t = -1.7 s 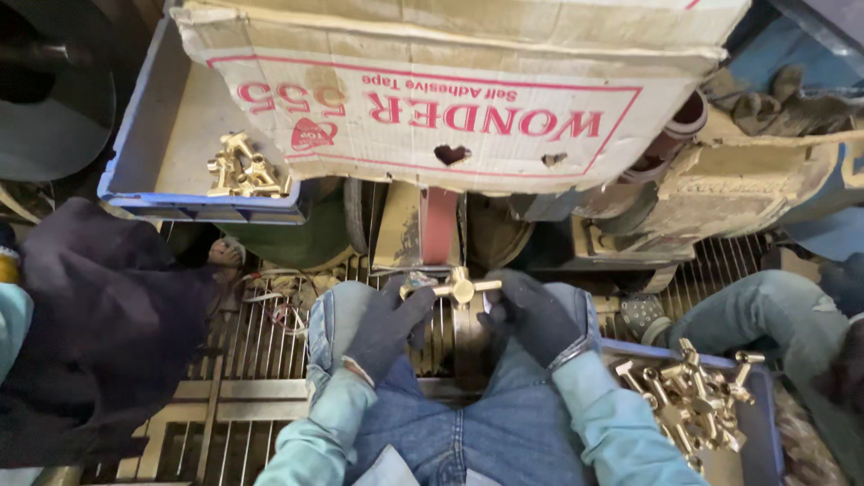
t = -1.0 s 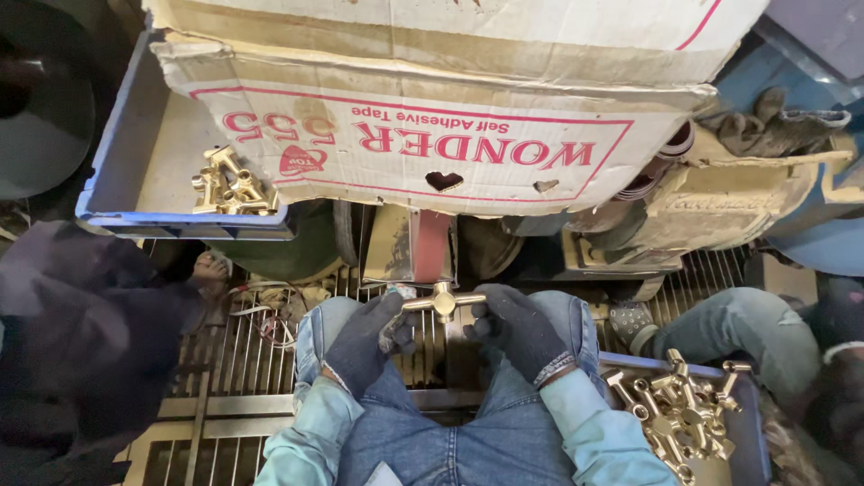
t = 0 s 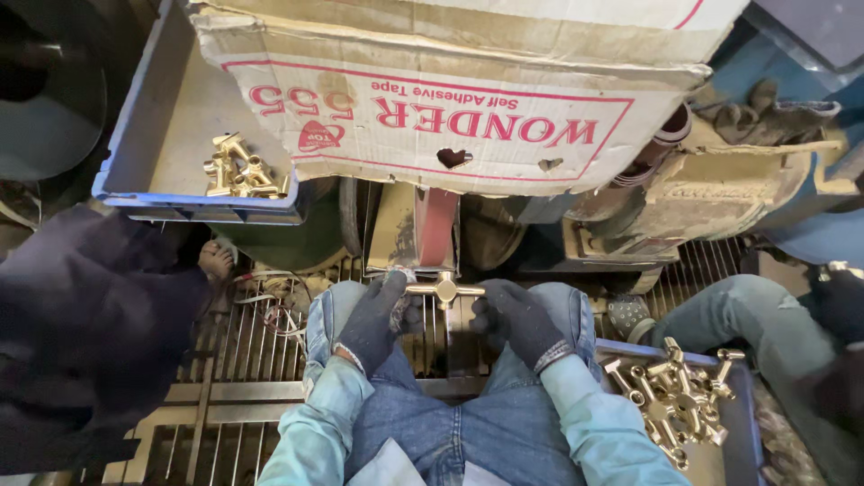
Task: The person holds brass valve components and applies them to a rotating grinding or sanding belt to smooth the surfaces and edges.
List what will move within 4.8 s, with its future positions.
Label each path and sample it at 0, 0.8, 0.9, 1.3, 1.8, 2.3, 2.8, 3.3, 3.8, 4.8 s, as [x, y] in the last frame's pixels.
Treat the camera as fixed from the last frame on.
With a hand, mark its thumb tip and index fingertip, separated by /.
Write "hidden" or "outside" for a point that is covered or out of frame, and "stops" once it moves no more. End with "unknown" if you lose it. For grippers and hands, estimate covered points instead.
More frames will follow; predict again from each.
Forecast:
brass cross-shaped valve body: [445, 290] [443, 282] [445, 280] [444, 283] [461, 275] [423, 284] [416, 276] [413, 270] [478, 308] [448, 278]
left hand: [401, 309]/[410, 277] [406, 275]/[414, 267] [401, 267]/[412, 268] [394, 257]/[412, 278] [418, 290]/[396, 253] [378, 281]/[383, 287] [376, 262]/[383, 269] [377, 281]/[386, 270] [410, 317]/[408, 300] [434, 277]/[437, 284]
right hand: [493, 287]/[480, 287] [484, 278]/[477, 296] [486, 276]/[478, 291] [475, 315]/[479, 288] [495, 292]/[480, 269] [472, 272]/[456, 277] [463, 282]/[451, 283] [456, 276]/[446, 275] [477, 339]/[473, 316] [445, 261]/[441, 258]

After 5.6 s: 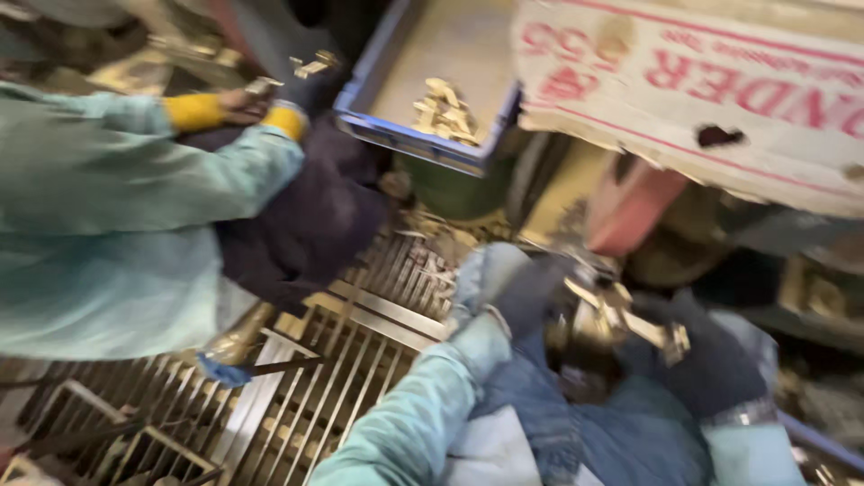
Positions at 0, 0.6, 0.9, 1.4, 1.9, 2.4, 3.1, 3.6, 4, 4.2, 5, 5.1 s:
brass cross-shaped valve body: [614, 311] [600, 285] [597, 275] [610, 300] [541, 221] [480, 73] [453, 98] [458, 86] [456, 88] [450, 99] hidden hidden
left hand: [570, 290]/[586, 268] [558, 248]/[567, 266] [551, 247]/[558, 263] [559, 252]/[566, 262] [490, 194]/[489, 198] [453, 85]/[434, 86] [445, 98]/[412, 100] [447, 112]/[420, 99] [447, 109]/[422, 96] [432, 105]/[417, 98] [594, 350]/[622, 345] [595, 348]/[613, 345]
right hand: [660, 293]/[642, 278] [632, 298]/[622, 302] [627, 297]/[625, 297] [631, 335]/[635, 322] outside outside outside outside outside outside outside outside

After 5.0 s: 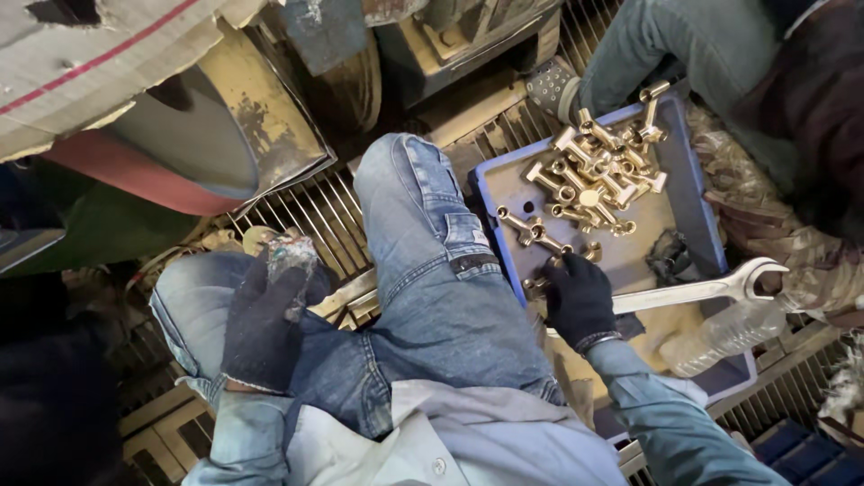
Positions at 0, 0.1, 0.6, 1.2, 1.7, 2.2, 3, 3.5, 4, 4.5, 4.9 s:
brass cross-shaped valve body: [543, 282] [547, 280] [603, 214] [249, 336] [222, 280] [183, 243] [200, 238] [137, 262] [151, 247] [121, 310] [205, 233]
left hand: [298, 287]/[311, 259] [298, 283]/[310, 264] [299, 268]/[319, 272] [282, 311]/[296, 306] [218, 279]/[238, 280] [179, 235]/[226, 238] [283, 193]/[298, 189] [169, 271]/[196, 262] [208, 250]/[188, 248] [174, 312]/[185, 284] [199, 215]/[232, 210]
right hand: [547, 287]/[547, 263] [543, 289]/[536, 270] [588, 230]/[593, 209] [379, 233]/[349, 216] [351, 193]/[339, 185] [320, 184]/[309, 187] [259, 213]/[275, 201] [287, 191]/[278, 198] [268, 241]/[287, 232] [289, 218]/[275, 230] [316, 197]/[317, 200]

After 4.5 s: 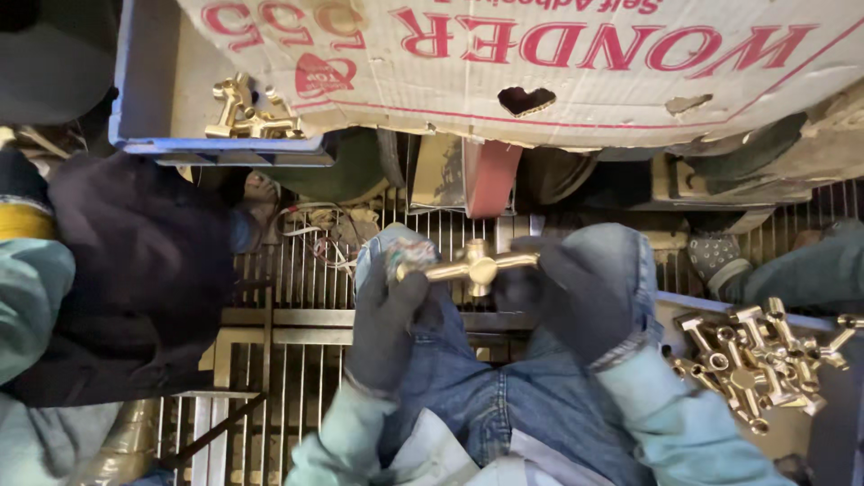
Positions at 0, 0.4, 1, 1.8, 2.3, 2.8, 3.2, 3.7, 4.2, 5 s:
brass cross-shaped valve body: [479, 267] [494, 233] [497, 224] [503, 228] [507, 262] [465, 230] [459, 227] [458, 220] [562, 314] [494, 232]
left hand: [422, 273]/[428, 255] [440, 205]/[464, 215] [446, 203]/[462, 207] [450, 213]/[450, 209] [463, 298]/[435, 243] [420, 225]/[423, 223] [413, 207]/[422, 217] [402, 202]/[419, 212] [468, 304]/[460, 266] [450, 217]/[463, 215]
right hand: [540, 252]/[515, 253] [549, 243]/[540, 244] [548, 217]/[538, 224] [551, 230]/[541, 228] [557, 254]/[534, 230] [499, 244]/[500, 237] [507, 249]/[501, 233] [508, 232]/[500, 235] [501, 352]/[497, 335] [541, 233]/[541, 223]

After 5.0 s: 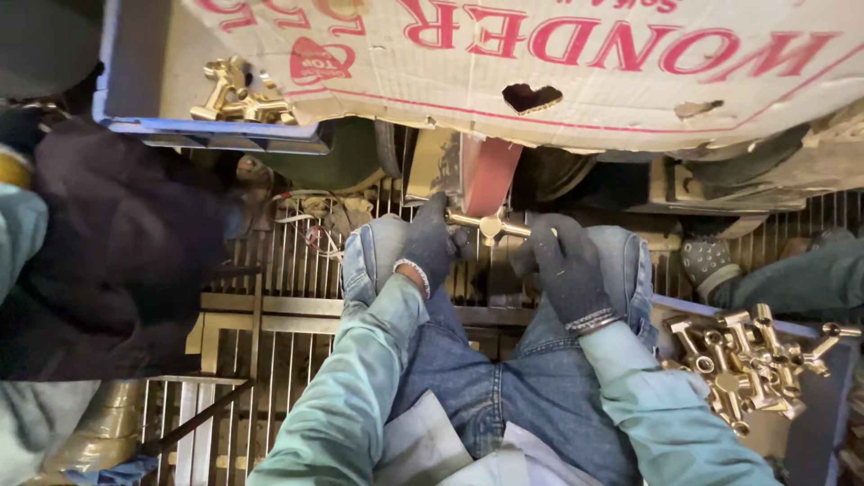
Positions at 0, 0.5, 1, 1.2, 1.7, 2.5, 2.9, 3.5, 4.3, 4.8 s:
brass cross-shaped valve body: [490, 227] [491, 223] [523, 229] [522, 267] [463, 223] [459, 213] [522, 274] [499, 230] [495, 226] [507, 328]
left hand: [446, 210]/[459, 209] [432, 188]/[450, 215] [469, 247]/[443, 202] [468, 304]/[439, 236] [419, 219]/[419, 217] [409, 214]/[420, 199] [470, 284]/[454, 249] [485, 241]/[487, 241] [477, 233]/[476, 244] [457, 263]/[468, 269]
right hand: [538, 230]/[538, 219] [525, 257]/[530, 233] [551, 256]/[552, 214] [581, 256]/[556, 232] [499, 230]/[491, 223] [513, 207]/[499, 220] [519, 321]/[511, 300] [502, 249]/[511, 212] [511, 204]/[498, 244] [531, 322]/[513, 300]

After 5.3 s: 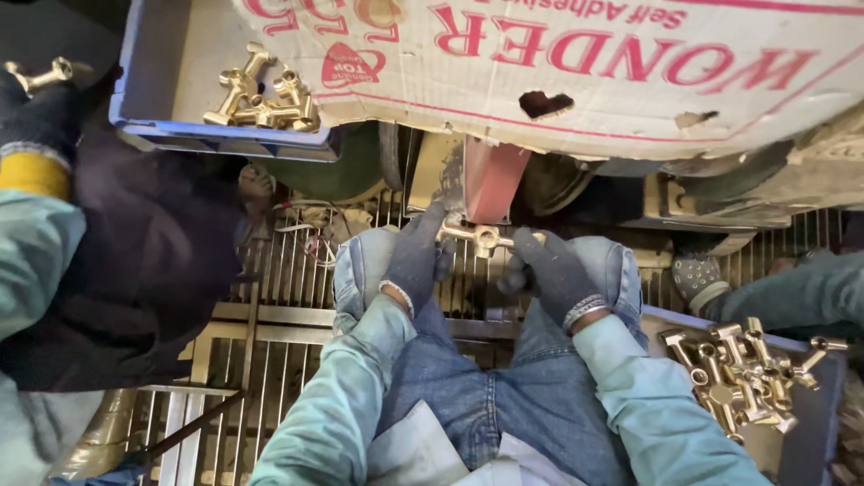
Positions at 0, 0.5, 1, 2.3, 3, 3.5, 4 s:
brass cross-shaped valve body: [485, 238] [476, 224] [491, 243] [336, 181] [245, 48] stops
left hand: [435, 204]/[449, 225] [431, 210]/[444, 226] [438, 209]/[449, 220] [281, 185]/[277, 180] [268, 117]/[244, 108] [529, 291]/[517, 295] [510, 272]/[501, 278]
right hand: [522, 236]/[518, 252] [508, 237]/[509, 244] [524, 248]/[521, 258] [738, 292]/[766, 241] outside outside outside

